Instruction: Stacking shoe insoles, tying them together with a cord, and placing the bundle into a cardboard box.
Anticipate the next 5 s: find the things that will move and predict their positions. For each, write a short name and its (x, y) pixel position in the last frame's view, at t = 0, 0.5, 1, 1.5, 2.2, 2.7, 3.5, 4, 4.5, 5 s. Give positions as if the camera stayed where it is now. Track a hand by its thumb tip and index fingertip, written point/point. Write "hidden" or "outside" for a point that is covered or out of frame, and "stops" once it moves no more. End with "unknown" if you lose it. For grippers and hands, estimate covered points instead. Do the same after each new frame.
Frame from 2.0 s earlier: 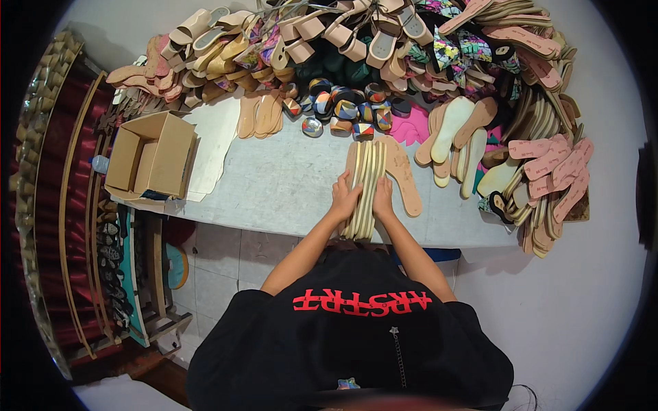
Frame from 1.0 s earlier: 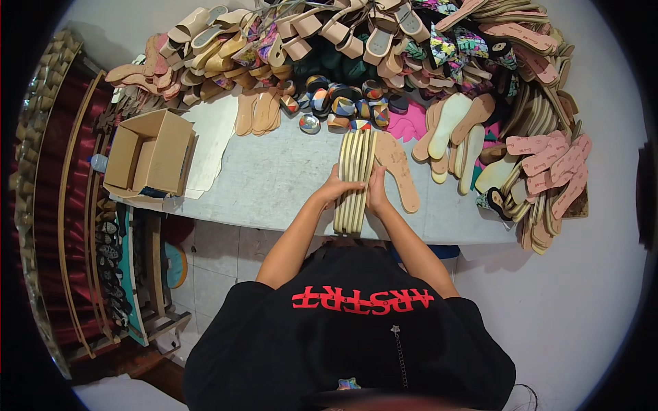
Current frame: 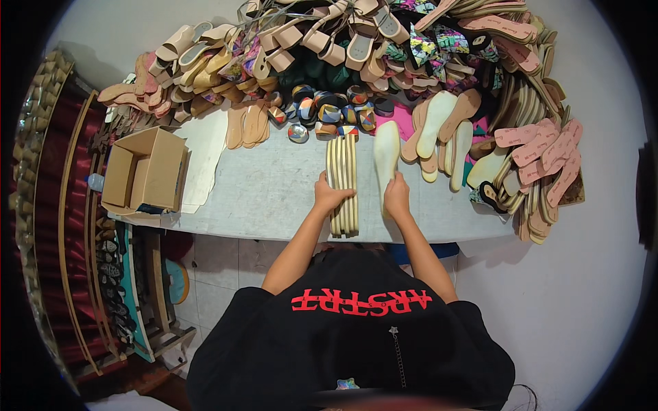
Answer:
stack of cream and tan insoles: (342, 185) (350, 183) (359, 187) (356, 184) (358, 183) (362, 185) (359, 185) stops
single tan and cream insole: (388, 167) (365, 179) hidden hidden hidden hidden hidden hidden hidden hidden
left hand: (352, 192)/(335, 175) (359, 189)/(345, 175) (361, 186)/(340, 175) (365, 173)/(344, 148) (368, 182)/(344, 147) (368, 186)/(349, 147) (364, 187)/(346, 148) (363, 190)/(344, 150) (366, 193)/(343, 155) (371, 189)/(344, 155)
right hand: (388, 184)/(392, 171) (367, 191)/(371, 179) (374, 193)/(377, 180) (362, 192)/(370, 177) (371, 191)/(376, 176) (379, 189)/(382, 178) (369, 194)/(381, 176) (364, 196)/(373, 179) stops

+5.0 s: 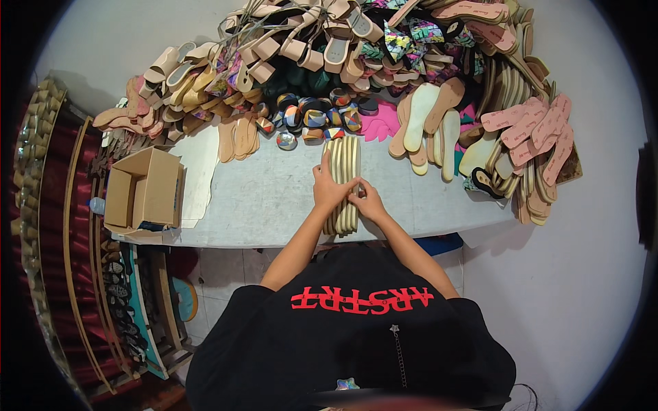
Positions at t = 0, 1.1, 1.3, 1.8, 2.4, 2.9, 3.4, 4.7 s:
stack of cream and tan insoles: (342, 185) (344, 183) (342, 184) (338, 185) (336, 185) (334, 178) (339, 172) (339, 175)
left hand: (355, 183)/(326, 152) (348, 184)/(327, 149) (347, 185)/(326, 149) (340, 191)/(323, 170) (337, 190)/(323, 173) (337, 185)/(320, 169) (332, 172)/(337, 173) (328, 176)/(330, 168)
right hand: (350, 196)/(358, 179) (357, 190)/(367, 175) (353, 191)/(361, 175) (352, 191)/(358, 174) (347, 193)/(355, 175) (347, 186)/(353, 169) (336, 193)/(356, 162) (340, 197)/(361, 165)

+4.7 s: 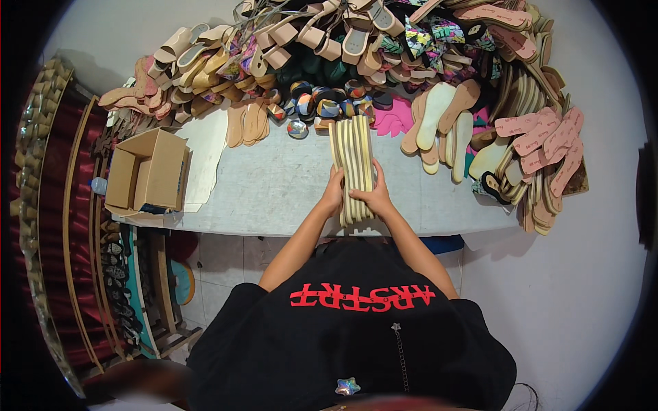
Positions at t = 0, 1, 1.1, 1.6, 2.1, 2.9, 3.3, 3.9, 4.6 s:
stack of cream and tan insoles: (353, 170) (354, 168) (354, 167) (356, 172) (357, 167) (375, 153) (391, 140) (389, 137) (385, 141)
small bunch of tan and pale green insoles: (446, 112) (446, 112) (446, 112) (446, 112) (446, 112) (446, 112) (450, 105) (446, 107) (465, 123)
left hand: (342, 170)/(344, 161) (357, 173)/(358, 174) (356, 173)/(359, 175) (348, 169)/(332, 165) (371, 166)/(339, 161) (386, 162)/(386, 139) (402, 155)/(399, 126) (400, 153)/(399, 123) (396, 156)/(394, 126)
right hand: (353, 192)/(375, 161) (349, 192)/(372, 171) (349, 191)/(368, 172) (350, 196)/(376, 177) (353, 199)/(379, 164) (460, 113)/(483, 116) (460, 97)/(480, 99) (459, 96)/(477, 94) (468, 126)/(488, 118)

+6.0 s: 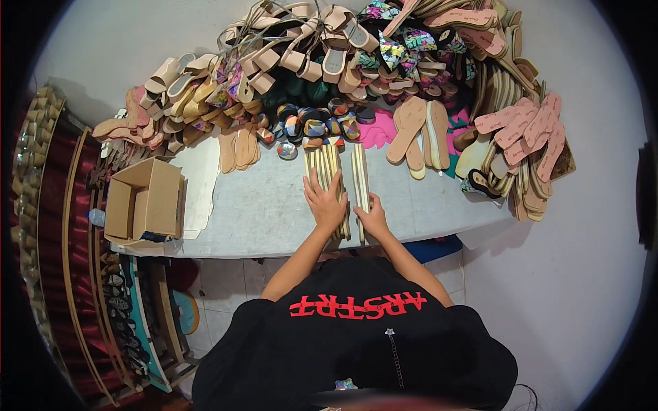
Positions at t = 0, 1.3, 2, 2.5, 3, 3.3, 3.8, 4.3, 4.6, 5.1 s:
small bunch of tan and pale green insoles: (361, 191) (350, 190) (355, 189) (367, 184) (353, 187) (349, 193) (348, 195) hidden hidden hidden
right hand: (357, 208)/(371, 194) (345, 206)/(356, 189) (348, 204)/(362, 189) (354, 205)/(376, 187) (350, 215)/(359, 189) (346, 219)/(357, 187) (350, 203)/(354, 183) (353, 187)/(352, 173) (347, 158)/(345, 146) (335, 153)/(335, 148)

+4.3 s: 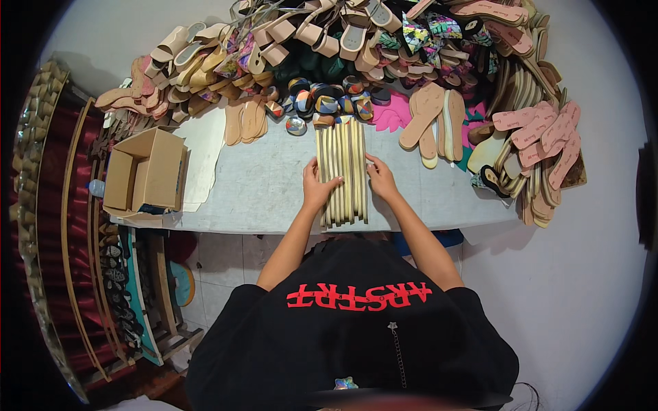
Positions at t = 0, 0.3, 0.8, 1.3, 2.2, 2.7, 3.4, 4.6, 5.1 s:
stack of cream and tan insoles: (342, 173) (341, 175) (343, 174) (341, 174) (343, 174) (342, 174) (339, 175) (351, 162) (379, 150)
small bunch of tan and cream insoles: (451, 125) (451, 125) (451, 125) (451, 125) (451, 125) (451, 125) (451, 125) (456, 121) (471, 120)
left hand: (340, 178)/(316, 158) (339, 181)/(318, 160) (339, 174)/(318, 153) (349, 190)/(323, 155) (356, 210)/(326, 157) (358, 206)/(324, 157) (354, 205)/(322, 159) (371, 187)/(336, 149) (396, 177)/(364, 139)
right hand: (368, 167)/(368, 152) (364, 136)/(363, 123) (353, 130)/(353, 124) (362, 168)/(366, 150) (363, 162)/(368, 145) (363, 154)/(368, 142) (341, 129)/(347, 118) (448, 141)/(463, 134) (465, 128)/(483, 125)

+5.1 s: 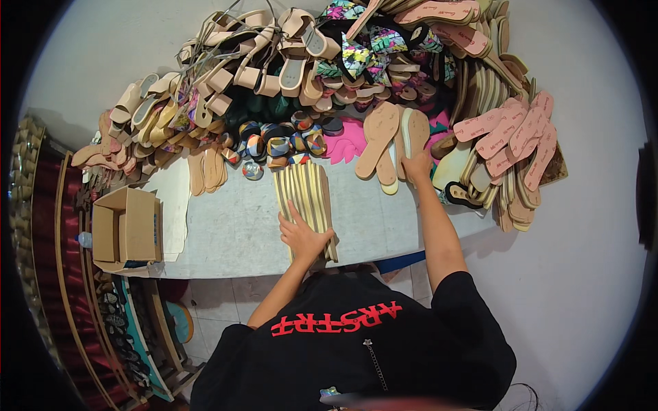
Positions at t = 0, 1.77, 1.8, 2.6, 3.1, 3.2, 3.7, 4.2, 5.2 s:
stack of cream and tan insoles: (305, 211) (287, 222) (287, 222) (279, 235) (268, 238) (268, 241) (273, 243) (267, 242) (280, 237)
small bunch of tan and cream insoles: (414, 145) (378, 135) (375, 135) (337, 186) (307, 226) (305, 227) (312, 231) (298, 235) (300, 235)
left hand: (328, 232)/(287, 203) (309, 241)/(269, 215) (310, 241)/(270, 215) (300, 250)/(262, 224) (291, 252)/(251, 228) (292, 253)/(251, 230) (299, 252)/(255, 230) (289, 259)/(249, 229) (298, 252)/(252, 229)
right hand: (405, 159)/(426, 150) (362, 150)/(386, 146) (360, 151)/(384, 146) (336, 199)/(343, 189) (306, 239)/(321, 225) (303, 241)/(320, 225) (311, 245)/(322, 229) (296, 253)/(308, 234) (302, 244)/(314, 230)

